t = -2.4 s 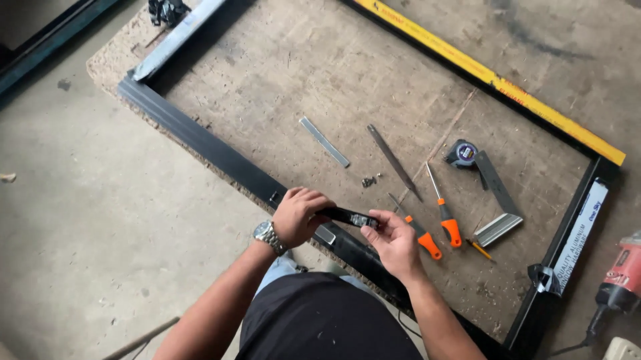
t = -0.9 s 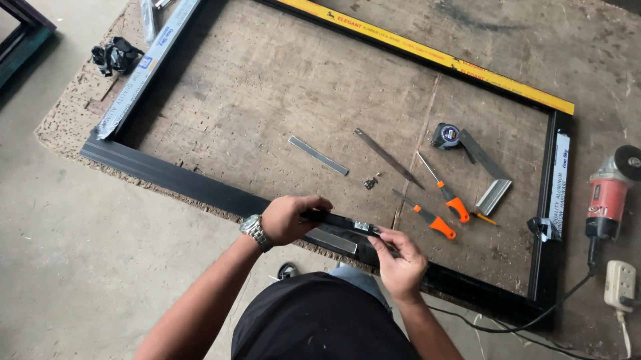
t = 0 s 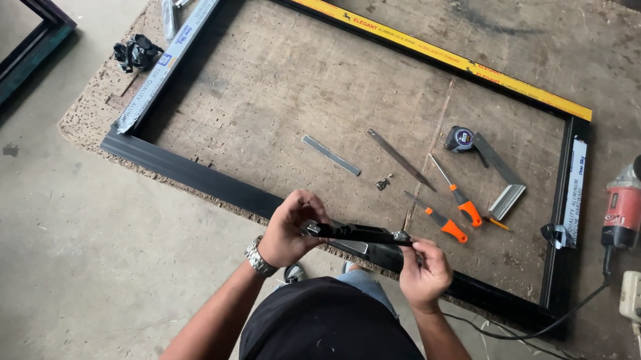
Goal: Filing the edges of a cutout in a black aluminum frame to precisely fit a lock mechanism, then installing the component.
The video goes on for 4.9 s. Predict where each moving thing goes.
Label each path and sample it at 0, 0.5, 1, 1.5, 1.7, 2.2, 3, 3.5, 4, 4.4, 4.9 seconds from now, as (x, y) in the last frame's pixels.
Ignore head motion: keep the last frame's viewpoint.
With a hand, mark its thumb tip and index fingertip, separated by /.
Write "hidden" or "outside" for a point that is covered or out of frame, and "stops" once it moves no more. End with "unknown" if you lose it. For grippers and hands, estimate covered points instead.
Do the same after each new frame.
black flush lock mechanism: (359, 233) (362, 224) (361, 230) (332, 233) (335, 235) (336, 235) (334, 236) (334, 236) (334, 236) (340, 233) (340, 228)
left hand: (333, 237)/(319, 215) (316, 220)/(304, 215) (313, 228)/(312, 225) (296, 217)/(293, 219) (298, 221)/(296, 224) (303, 223)/(300, 224) (301, 222)/(299, 217) (301, 223)/(298, 219) (301, 221)/(299, 218) (270, 238)/(270, 231) (330, 348)/(324, 348)
right hand: (404, 246)/(414, 247) (408, 246)/(420, 246) (403, 250)/(416, 248) (368, 253)/(371, 250) (372, 252)/(373, 247) (373, 246)/(375, 243) (371, 250)/(374, 245) (368, 252)/(371, 246) (370, 247)/(370, 244) (372, 248)/(374, 243) (378, 244)/(377, 240)

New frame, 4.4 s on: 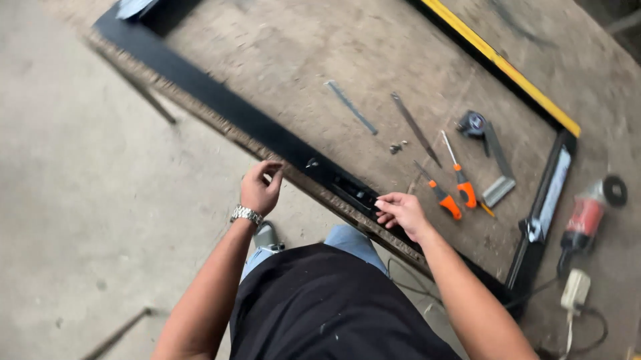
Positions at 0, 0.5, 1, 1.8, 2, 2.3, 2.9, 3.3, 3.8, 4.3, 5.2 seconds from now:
black flush lock mechanism: (346, 185) (347, 180) (349, 174) (352, 182) (352, 178) (341, 183) (348, 178) (350, 183) (366, 196) (375, 201) (373, 193)
left hand: (280, 172)/(282, 165) (305, 299)/(297, 299) (291, 328)/(290, 329) (285, 329)/(280, 328) (282, 284)/(278, 270) (319, 165)/(318, 143) (325, 177)/(327, 159) (328, 181)/(331, 162) (369, 203)/(367, 196) (375, 214)/(380, 198) (370, 206)/(370, 198)
right hand: (376, 204)/(377, 201) (382, 201)/(382, 197) (383, 195)/(380, 189) (383, 198)/(384, 197) (384, 194)/(385, 194) (378, 200)/(378, 196) (379, 206)/(376, 194) (381, 204)/(377, 195) (392, 201)/(383, 193) (388, 210)/(388, 204) (396, 210)/(390, 206)

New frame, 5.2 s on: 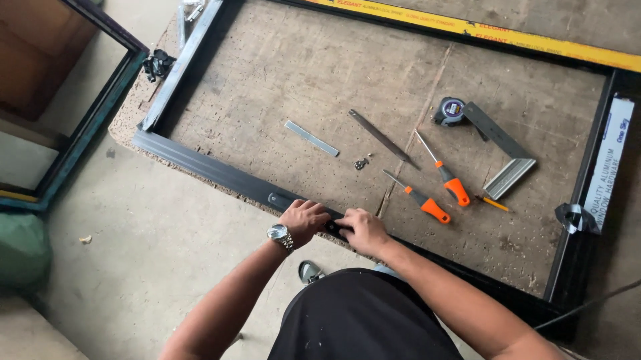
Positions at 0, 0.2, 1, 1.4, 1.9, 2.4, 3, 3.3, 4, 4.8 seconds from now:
black flush lock mechanism: (320, 217) (322, 216) (309, 214) (283, 171) (276, 118) (274, 106) (267, 109) (266, 109) (283, 114) (296, 117)
black aluminum frame with yellow strip: (232, 179) (232, 179) (229, 177) (183, 130) (165, 87) (167, 83) (170, 96) (170, 97) (170, 90) (180, 92)
left hand: (326, 229)/(322, 221) (324, 226)/(328, 217) (304, 228)/(320, 205) (284, 190)/(294, 168) (261, 129)/(255, 118) (257, 129)/(221, 127) (272, 139)/(254, 139) (273, 140)/(252, 137) (278, 148)/(284, 108) (270, 139)/(281, 140)
right hand: (342, 230)/(337, 227) (341, 235)/(336, 220) (346, 250)/(337, 220) (340, 218)/(336, 188) (351, 172)/(343, 136) (339, 128)/(340, 102) (345, 132)/(323, 106) (343, 132)/(320, 106) (351, 130)/(332, 100) (347, 129)/(338, 106)

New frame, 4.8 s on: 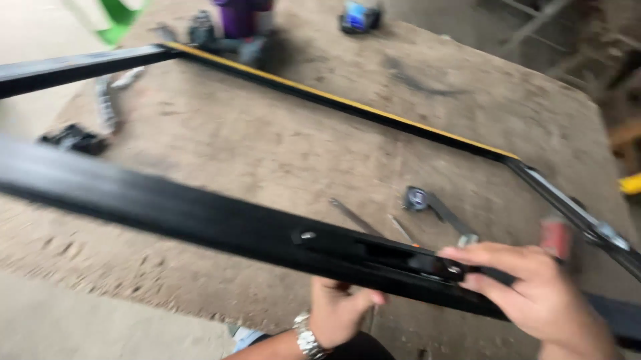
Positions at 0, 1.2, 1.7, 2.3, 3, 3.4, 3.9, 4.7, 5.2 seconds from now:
black flush lock mechanism: (383, 255) (384, 247) (387, 246) (392, 240) (386, 250) (384, 251) (373, 257) (378, 250) (386, 251)
black aluminum frame with yellow strip: (215, 222) (230, 213) (232, 214) (233, 213) (236, 217) (229, 219) (218, 227) (226, 221) (227, 218)
left hand: (384, 295)/(377, 285) (375, 284)/(363, 284) (375, 285)/(366, 271) (377, 285)/(366, 271) (380, 290)/(370, 274) (375, 292)/(367, 276) (367, 302)/(356, 296) (377, 296)/(343, 223) (375, 295)/(341, 222)
right hand: (462, 278)/(448, 255) (471, 270)/(461, 258) (477, 267)/(463, 256) (487, 256)/(475, 245) (474, 270)/(458, 263) (469, 275)/(461, 268) (458, 285)/(447, 273) (474, 284)/(458, 269) (480, 278)/(463, 268)

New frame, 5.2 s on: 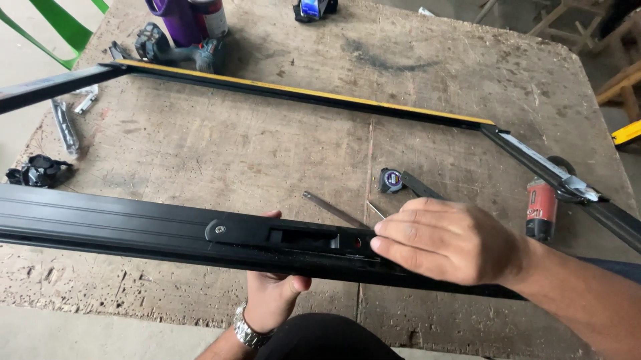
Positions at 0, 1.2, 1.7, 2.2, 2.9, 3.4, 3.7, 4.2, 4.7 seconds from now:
black flush lock mechanism: (298, 237) (304, 231) (300, 230) (296, 232) (300, 230) (343, 214) (340, 213) (332, 218) (329, 225)
black aluminum frame with yellow strip: (138, 228) (133, 223) (144, 221) (134, 224) (139, 226) (118, 220) (132, 224) (138, 217) (130, 217)
left hand: (303, 282)/(279, 214) (315, 271)/(310, 250) (307, 271)/(306, 253) (304, 272)/(307, 247) (302, 272)/(305, 241) (306, 274)/(309, 236) (305, 274)/(310, 233) (311, 263)/(308, 228) (305, 265)/(309, 235)
right hand: (394, 251)/(377, 243) (385, 246)/(369, 228) (388, 241)/(368, 232) (354, 259)/(338, 220) (344, 246)/(334, 232) (386, 226)/(364, 224) (384, 224)/(361, 221) (371, 222)/(350, 211) (371, 237)/(350, 224)

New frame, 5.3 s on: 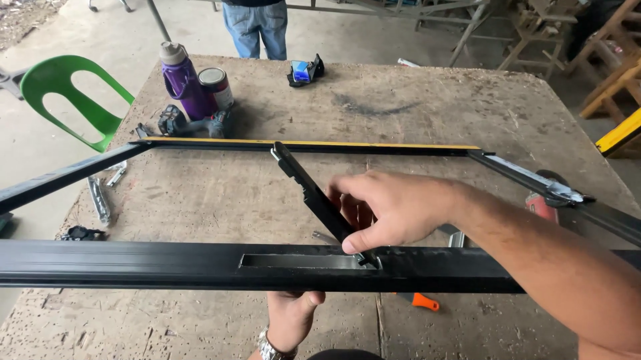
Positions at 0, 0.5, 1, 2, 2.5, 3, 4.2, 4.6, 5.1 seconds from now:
black flush lock mechanism: (322, 207) (323, 206) (326, 205) (318, 226) (313, 253) (331, 260) (296, 269) (289, 269) (299, 268)
black aluminum frame with yellow strip: (170, 264) (175, 265) (176, 267) (180, 270) (178, 268) (194, 268) (211, 259) (206, 262) (209, 259)
left hand: (320, 292)/(322, 265) (322, 293)/(325, 265) (323, 295)/(323, 271) (326, 298)/(328, 277) (336, 292)/(326, 286) (328, 298)/(328, 264) (328, 294)/(320, 251) (323, 297)/(314, 252) (325, 293)/(320, 256)
right hand: (346, 252)/(334, 218) (349, 248)/(339, 223) (352, 250)/(342, 221) (358, 265)/(335, 231) (356, 275)/(337, 255) (373, 272)/(313, 254) (263, 259)/(255, 265) (253, 261)/(233, 262) (260, 258)/(251, 259)

